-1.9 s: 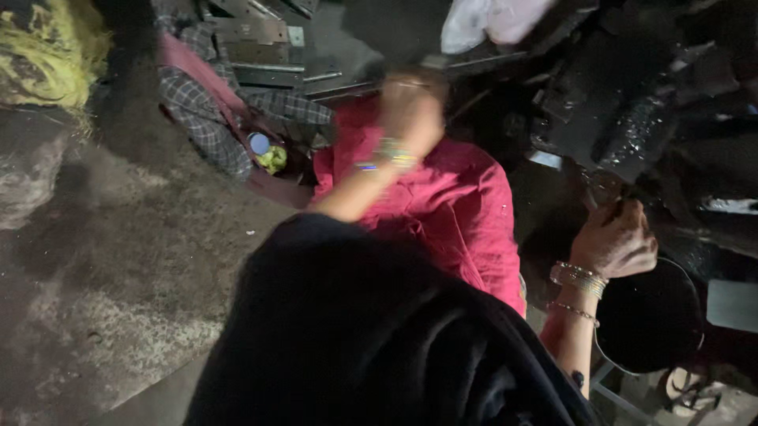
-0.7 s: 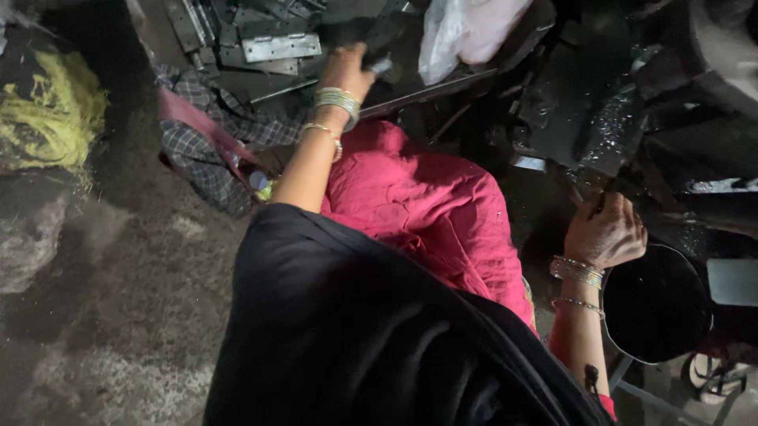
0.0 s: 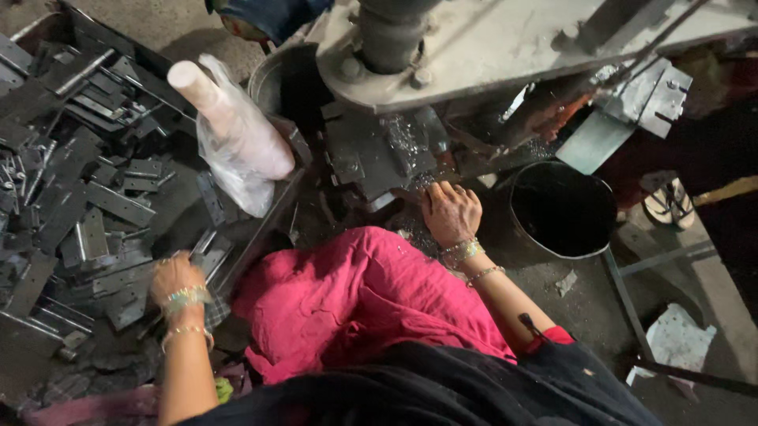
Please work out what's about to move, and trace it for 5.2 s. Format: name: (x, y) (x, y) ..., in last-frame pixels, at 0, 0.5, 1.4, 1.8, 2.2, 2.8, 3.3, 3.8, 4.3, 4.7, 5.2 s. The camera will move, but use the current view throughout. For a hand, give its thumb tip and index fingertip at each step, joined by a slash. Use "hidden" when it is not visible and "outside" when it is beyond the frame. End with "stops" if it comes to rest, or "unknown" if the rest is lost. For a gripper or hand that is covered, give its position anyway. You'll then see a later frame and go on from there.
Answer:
steel hinge: (201, 246) (355, 163) (368, 161) (365, 155) (365, 149) (358, 129) (352, 135) (379, 124) (381, 173) (360, 150) (378, 168)
metal press lever handle: (417, 198) (418, 202) (428, 228) (432, 231) (430, 235) (431, 220) (427, 205) (434, 201) (428, 196) stops
left hand: (183, 261)/(182, 258) (345, 175)/(342, 154) (380, 189)/(376, 174) (378, 180)/(374, 169) (376, 173)/(373, 154) (369, 147)/(362, 134) (370, 162)/(363, 140) (405, 149)/(400, 143) (397, 197)/(390, 195) (362, 167)/(355, 161) (395, 209)/(387, 202)
right hand: (424, 192)/(433, 196) (425, 202)/(436, 200) (429, 237)/(449, 238) (431, 233)/(452, 237) (431, 243)/(453, 245) (436, 235)/(456, 234) (426, 202)/(445, 200) (433, 162)/(445, 171) (432, 177)/(439, 174) (438, 177)/(446, 171) (432, 187)/(443, 185)

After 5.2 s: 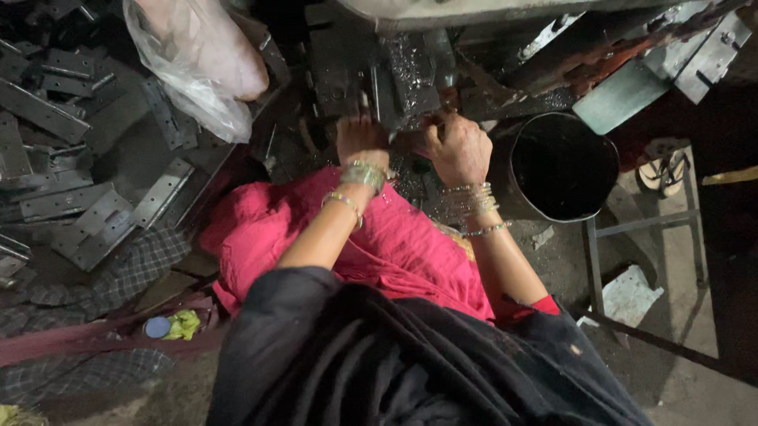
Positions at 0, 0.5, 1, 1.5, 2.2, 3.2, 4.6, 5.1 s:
steel hinge: (370, 95) (360, 84) (362, 81) (358, 83) (358, 68) (354, 49) hidden hidden
steel hinge: (162, 193) (162, 193) (162, 193) (162, 193) (162, 193) (162, 193) (222, 128) (366, 97)
metal press lever handle: (419, 142) (416, 166) (419, 159) (409, 147) (415, 173) (413, 173) (437, 156) (423, 155)
left hand: (384, 145)/(376, 136) (374, 128)/(369, 112) (375, 120)/(369, 109) (381, 125)/(367, 108) (374, 109)/(370, 85) (366, 77)/(362, 70) (218, 147)/(218, 128) (383, 124)/(377, 107)
right hand: (430, 127)/(442, 127) (424, 168)/(436, 174) (428, 157)/(446, 178) (418, 145)/(441, 160) (419, 177)/(439, 190) (424, 178)/(428, 172) (441, 132)/(448, 129) (428, 134)/(441, 145)

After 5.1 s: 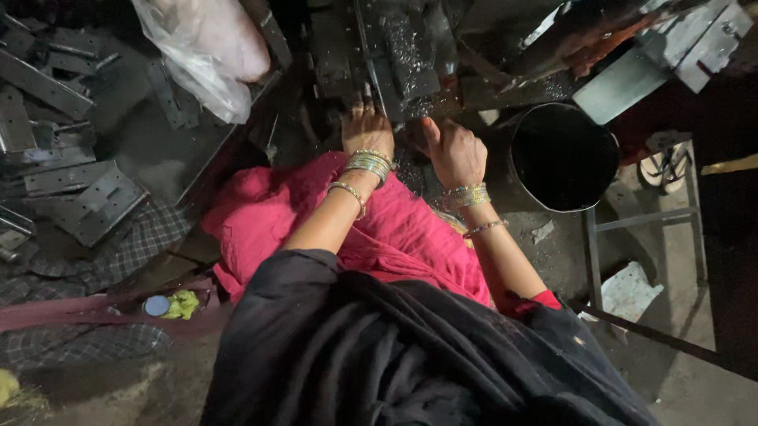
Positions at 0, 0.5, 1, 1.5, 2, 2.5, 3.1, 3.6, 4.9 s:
steel hinge: (365, 83) (357, 71) (358, 58) (357, 46) (354, 29) (351, 28) (364, 53) (345, 79) (358, 55)
metal press lever handle: (420, 142) (415, 165) (416, 164) (416, 148) (423, 153) (421, 153) (432, 136) (428, 133) (422, 155)
left hand: (382, 113)/(376, 96) (370, 104)/(369, 85) (374, 95)/(368, 72) (366, 77)/(360, 69) (364, 57)/(358, 48) (361, 66)/(359, 58) (392, 61)/(386, 52) (357, 92)/(349, 71) (378, 91)/(371, 87)
right hand: (425, 120)/(439, 132) (420, 170)/(438, 182) (424, 171)/(438, 181) (420, 139)/(440, 162) (429, 153)/(447, 162) (426, 146)/(444, 160) (454, 86)/(449, 96) (446, 85)/(449, 108) (429, 161)/(444, 166)

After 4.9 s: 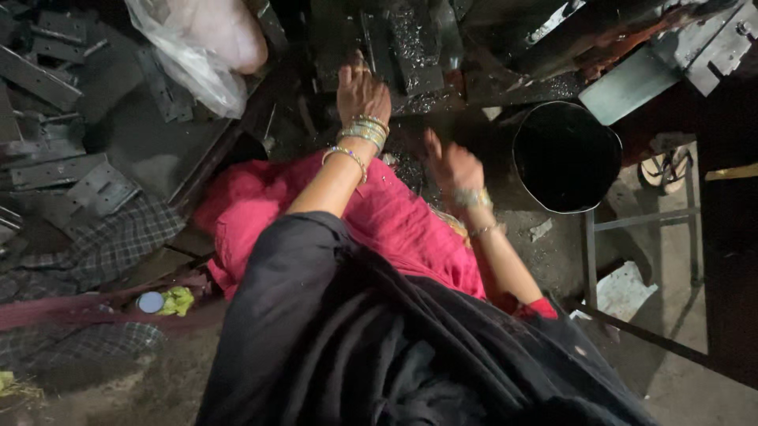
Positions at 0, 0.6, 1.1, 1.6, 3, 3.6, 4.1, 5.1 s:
steel hinge: (360, 47) (361, 36) (354, 15) hidden hidden hidden hidden hidden
steel hinge: (97, 198) (97, 198) (97, 198) (73, 188) (366, 78) (362, 53) (360, 43) (356, 17)
metal press lever handle: (423, 151) (414, 159) (418, 159) (442, 135) (421, 132) (420, 141) stops
left hand: (380, 85)/(372, 80) (374, 78)/(370, 48) (370, 40)/(364, 27) (155, 148)/(152, 146) (382, 114)/(370, 99) (373, 84)/(365, 66) (370, 92)/(364, 86) (363, 51)/(358, 44)
right hand: (429, 158)/(445, 163) (418, 160)/(436, 175) (421, 168)/(438, 180) (455, 86)/(458, 94) (429, 103)/(447, 129) (427, 141)/(449, 155) (423, 145)/(437, 157) (428, 153)/(440, 148)

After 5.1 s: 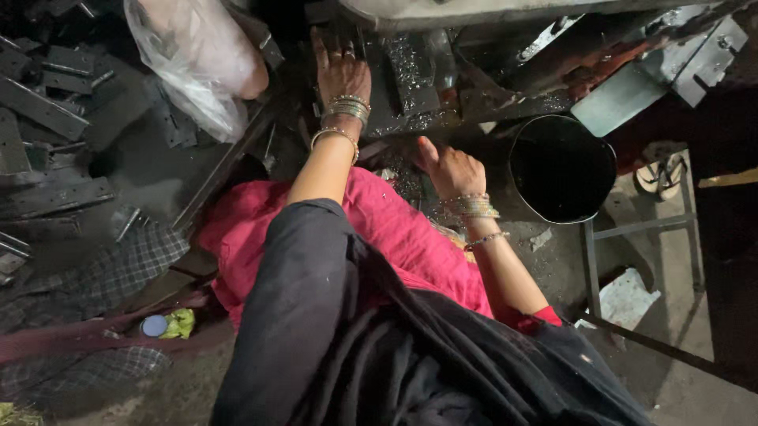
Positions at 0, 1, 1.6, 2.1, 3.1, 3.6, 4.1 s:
steel hinge: (352, 43) (386, 46) (359, 80) (362, 85) (356, 64) (359, 64) (349, 45)
metal press lever handle: (417, 156) (429, 157) (420, 147) (422, 156) (417, 179) stops
left hand: (359, 71)/(355, 65) (401, 77)/(399, 62) (376, 104)/(368, 89) (373, 116)/(371, 93) (373, 101)/(363, 80) (368, 93)/(364, 74) (371, 59)/(364, 42)
right hand: (426, 169)/(438, 163) (453, 110)/(450, 130) (429, 123)/(447, 147) (425, 158)/(440, 157) (427, 180)/(439, 164) (421, 182)/(441, 194) (421, 188)/(441, 201)

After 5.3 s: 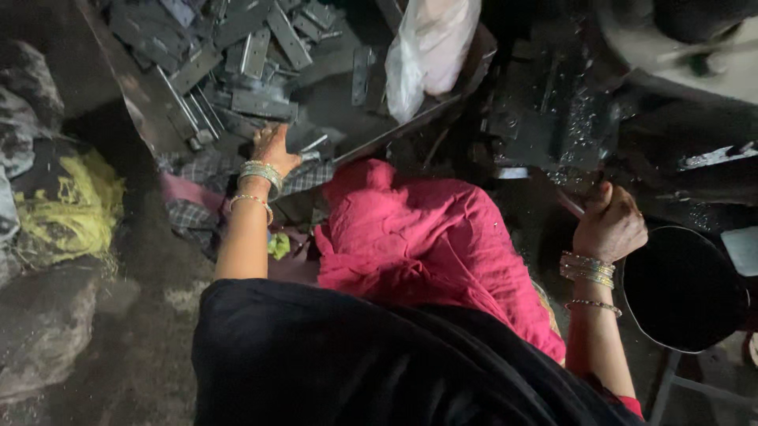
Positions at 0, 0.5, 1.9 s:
steel hinge: (309, 142) (337, 126) (550, 116)
metal press lever handle: (573, 205) (569, 202) (538, 219)
left hand: (302, 159)/(287, 121) (323, 134)/(326, 106) (523, 153)/(520, 141)
right hand: (609, 183)/(604, 199) (600, 178)/(600, 197) (539, 229)/(559, 242)

